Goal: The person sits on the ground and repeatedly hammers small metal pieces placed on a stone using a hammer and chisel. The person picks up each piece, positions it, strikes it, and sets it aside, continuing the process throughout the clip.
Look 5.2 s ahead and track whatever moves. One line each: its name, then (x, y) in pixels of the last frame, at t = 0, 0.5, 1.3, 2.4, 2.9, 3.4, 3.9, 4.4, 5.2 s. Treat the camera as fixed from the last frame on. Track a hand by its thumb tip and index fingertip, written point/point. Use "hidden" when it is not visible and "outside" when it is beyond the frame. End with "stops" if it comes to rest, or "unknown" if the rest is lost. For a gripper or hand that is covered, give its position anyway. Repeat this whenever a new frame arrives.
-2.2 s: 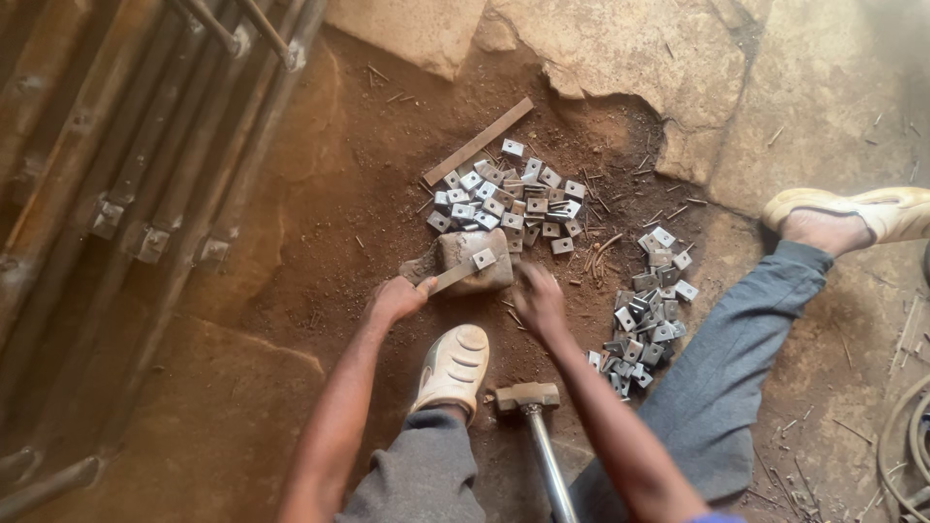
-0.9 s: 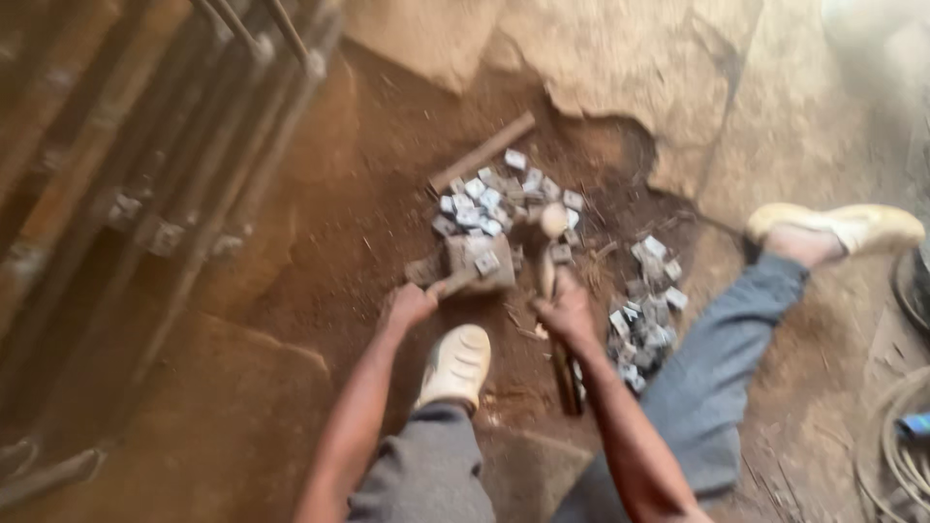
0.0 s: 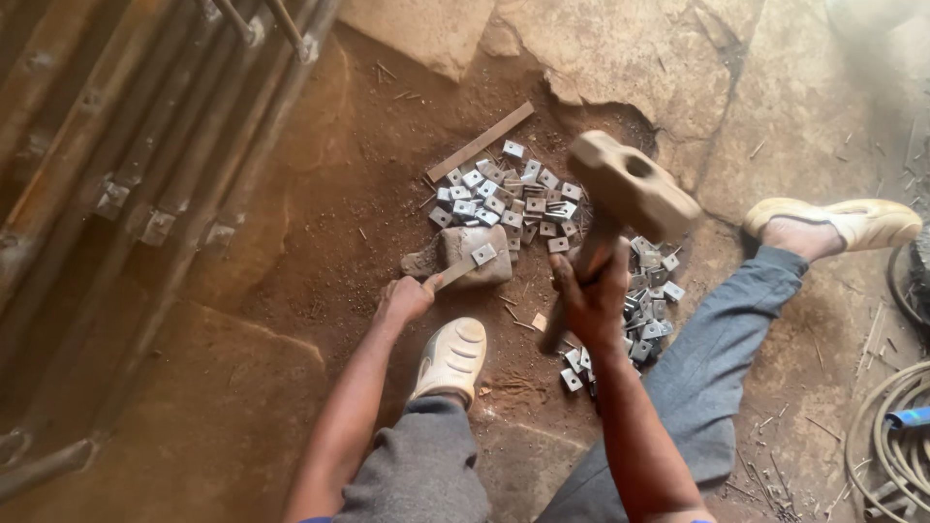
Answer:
sledgehammer with steel handle: (610, 218) (565, 231) (538, 253) (513, 417) (520, 427) stops
flat metal bar tool with hole: (455, 272) (455, 272) (453, 269) (465, 251) (441, 252) (404, 283) (418, 279) (437, 298) (453, 281)
small square metal plate with hole: hidden hidden hidden hidden hidden hidden (668, 312) (568, 274) (487, 264)
left hand: (439, 275)/(415, 291) (439, 277)/(416, 291) (438, 272)/(415, 288) (436, 272)/(426, 286) (423, 285)/(415, 288) (387, 324)/(398, 319) (397, 320)/(408, 317) (421, 319)/(415, 318) (432, 286)/(414, 307)
right hand: (563, 265)/(587, 259) (550, 279)/(568, 258) (524, 287)/(534, 271) (514, 457)/(521, 426) (535, 400)/(552, 378) (627, 293)/(646, 300) (671, 313)/(681, 307) (560, 283)/(567, 267) (482, 264)/(480, 271)

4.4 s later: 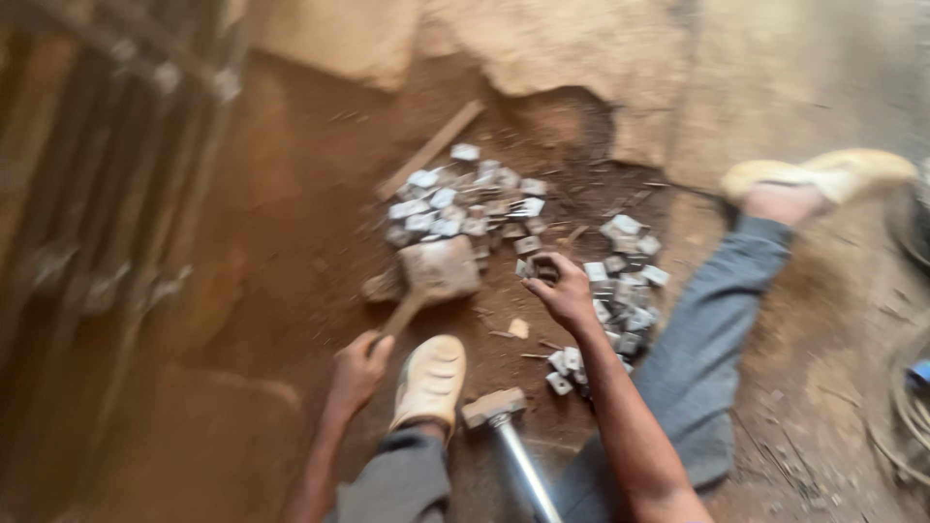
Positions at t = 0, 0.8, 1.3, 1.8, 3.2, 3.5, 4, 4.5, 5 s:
sledgehammer with steel handle: (507, 433) (507, 433) (510, 425) (627, 285) (555, 225) (476, 259) (502, 241) (535, 249) (562, 225)
flat metal bar tool with hole: (403, 314) (422, 291) (428, 284) (422, 283) (430, 281) (425, 280) (431, 280) stops
small square metal plate with hole: (535, 269) (454, 268) (455, 261) (448, 261) (457, 257) stops
left hand: (387, 339)/(384, 338) (400, 300)/(388, 322) (406, 292)/(392, 311) (404, 294)/(389, 312) (413, 291)/(402, 308) stops
right hand: (528, 279)/(533, 262) (449, 269)/(449, 277) (508, 445)/(513, 446) (569, 340)/(575, 309) (514, 265)/(541, 253) (485, 279)/(490, 255) (499, 272)/(499, 258) (499, 279)/(516, 260) (526, 266)/(546, 251)

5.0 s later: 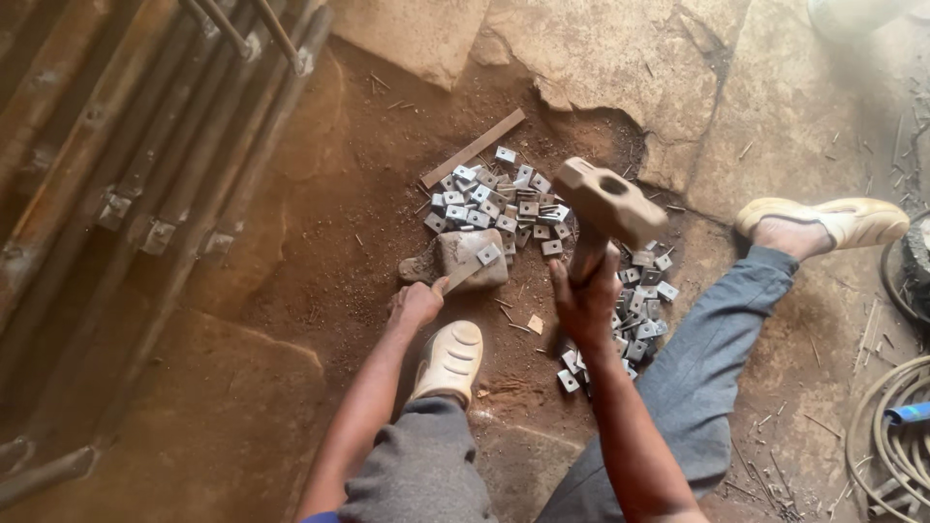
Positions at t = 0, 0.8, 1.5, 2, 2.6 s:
sledgehammer with steel handle: (599, 230) (520, 261) (538, 336) (517, 416) (517, 417)
flat metal bar tool with hole: (461, 273) (461, 280) (463, 274) (453, 257) (424, 268)
left hand: (444, 278)/(426, 294) (445, 276)/(430, 296) (449, 281)/(431, 296) (424, 290)/(422, 283) (413, 302)/(409, 316)
right hand: (560, 264)/(580, 253) (527, 296)/(529, 269) (531, 376)/(542, 349) (523, 433)/(537, 407) (579, 352)/(597, 338)

